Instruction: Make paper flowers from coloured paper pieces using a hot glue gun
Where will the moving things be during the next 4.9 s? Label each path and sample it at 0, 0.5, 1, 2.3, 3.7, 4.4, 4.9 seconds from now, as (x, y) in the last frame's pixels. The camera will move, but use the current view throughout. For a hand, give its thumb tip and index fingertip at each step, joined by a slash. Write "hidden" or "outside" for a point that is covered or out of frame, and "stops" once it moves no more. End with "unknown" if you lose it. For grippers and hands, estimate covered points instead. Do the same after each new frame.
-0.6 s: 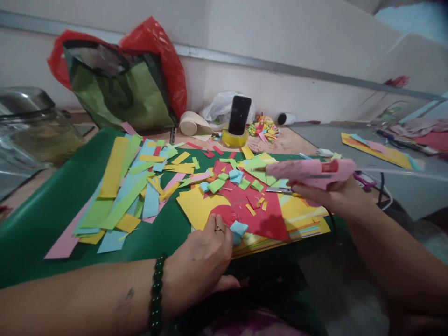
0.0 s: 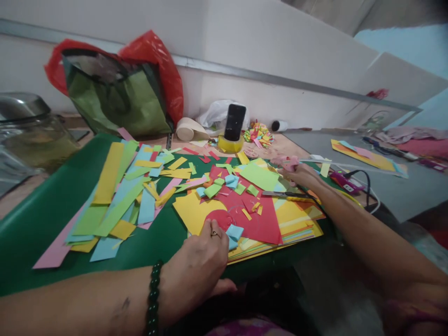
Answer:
small yellow paper scrap: (246, 214) (246, 214) (246, 214) (246, 214) (246, 214) (246, 214) (244, 226)
left hand: (232, 289)/(221, 235) (232, 289)/(221, 233) (234, 291)/(220, 236) (231, 287)/(222, 231) (230, 289)/(221, 231) (250, 288)/(223, 237) (248, 291)/(215, 245)
right hand: (279, 170)/(293, 182) (241, 186)/(241, 182) (249, 170)/(244, 171) (241, 225)/(238, 230) (239, 222)/(237, 225) (257, 210)/(242, 219) (246, 227)/(245, 227)

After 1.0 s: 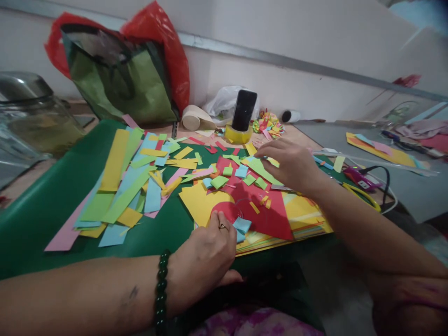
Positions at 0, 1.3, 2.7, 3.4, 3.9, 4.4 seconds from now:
small yellow paper scrap: (254, 207) (254, 207) (254, 207) (254, 207) (250, 219) (267, 208)
left hand: (239, 281)/(226, 227) (236, 278)/(228, 223) (235, 279)/(227, 223) (258, 281)/(229, 229) (256, 285)/(221, 237) (255, 278)/(222, 235)
right hand: (259, 161)/(253, 162) (249, 218)/(245, 223) (246, 215)/(243, 218) (266, 203)/(250, 211) (253, 220)/(252, 220) (274, 212)/(265, 208)

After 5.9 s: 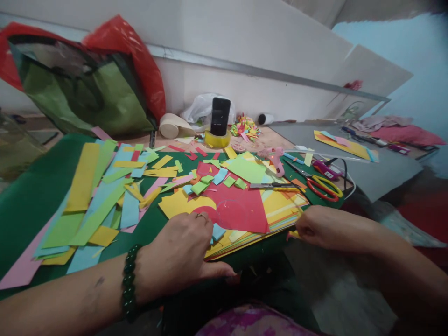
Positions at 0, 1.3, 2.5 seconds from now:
right hand: (306, 234)/(313, 245) (275, 276)/(278, 267) (336, 229)/(333, 232)

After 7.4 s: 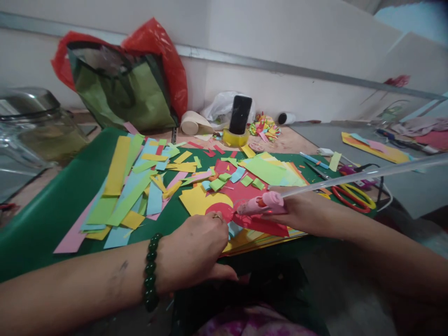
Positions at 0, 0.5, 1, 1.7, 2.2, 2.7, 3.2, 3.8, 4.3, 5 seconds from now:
pink hot glue gun: (265, 203) (319, 145) (304, 155) stops
folded light blue paper petal: (237, 175) (237, 175) (237, 175) (236, 175) (242, 164) (238, 212) (236, 217) stops
right hand: (258, 217)/(249, 213) (307, 149)/(307, 161) (292, 160)/(304, 166) (245, 174)/(235, 171) (244, 169)/(243, 165) (233, 214)/(241, 212) (228, 218)/(237, 219) (244, 217)/(236, 219) (242, 220)/(237, 221) (248, 218)/(239, 218)

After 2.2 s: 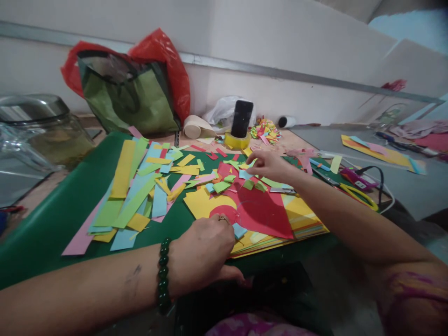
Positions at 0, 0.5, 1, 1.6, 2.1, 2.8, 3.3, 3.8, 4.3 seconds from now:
folded light blue paper petal: (245, 166) (244, 214) (241, 219) (240, 219) (239, 219) stops
left hand: (241, 280)/(224, 244) (241, 279)/(222, 243) (241, 279)/(221, 245) (240, 280)/(222, 245) (240, 279)/(223, 241) (239, 276)/(224, 241) (236, 272)/(227, 234) (236, 273)/(226, 234) (236, 273)/(227, 238)
right hand: (247, 171)/(246, 168) (238, 215)/(245, 214) (233, 220)/(241, 221) (249, 219)/(241, 221) (246, 222)/(241, 223) (252, 220)/(243, 220) (244, 220)/(238, 221) (245, 220)/(237, 222) (246, 222)/(238, 219)

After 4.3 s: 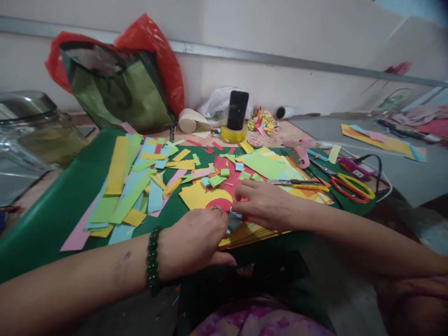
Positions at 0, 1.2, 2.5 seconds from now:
right hand: (241, 214)/(234, 211) (240, 215)/(235, 215) (294, 150)/(300, 151)

